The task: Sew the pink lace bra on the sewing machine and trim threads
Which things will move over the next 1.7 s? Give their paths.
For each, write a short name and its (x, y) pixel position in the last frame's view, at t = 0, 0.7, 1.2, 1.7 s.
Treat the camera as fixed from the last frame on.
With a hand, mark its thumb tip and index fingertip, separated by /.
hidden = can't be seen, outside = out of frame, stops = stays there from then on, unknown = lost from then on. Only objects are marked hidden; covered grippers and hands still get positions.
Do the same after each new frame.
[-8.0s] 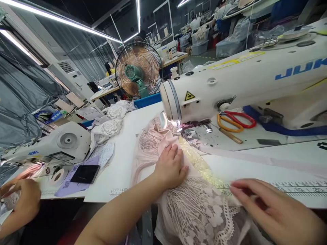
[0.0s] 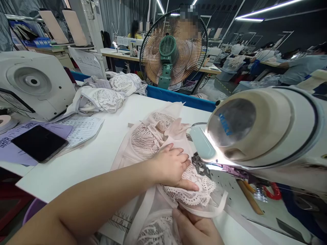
pink lace bra: (166, 174) (155, 172) (154, 178) (157, 176)
left hand: (200, 191)/(189, 162) (156, 163)/(171, 165) (188, 213)/(192, 190) (187, 209)/(197, 184)

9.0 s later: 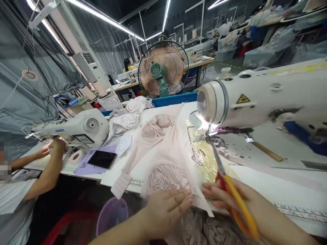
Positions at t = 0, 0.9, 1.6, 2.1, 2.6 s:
pink lace bra: (168, 155) (166, 167) (166, 163) (173, 158) (165, 155)
scissors with red and yellow handles: (227, 184) (200, 174) (197, 175) (205, 178) hidden
left hand: (183, 215)/(195, 202) outside/(201, 227) (202, 207)/(190, 187) (181, 184)/(171, 177) (162, 172)/(158, 165)
right hand: (207, 183)/(210, 187) (191, 183)/(196, 180) (192, 187)/(193, 182) (197, 184)/(196, 180) unknown

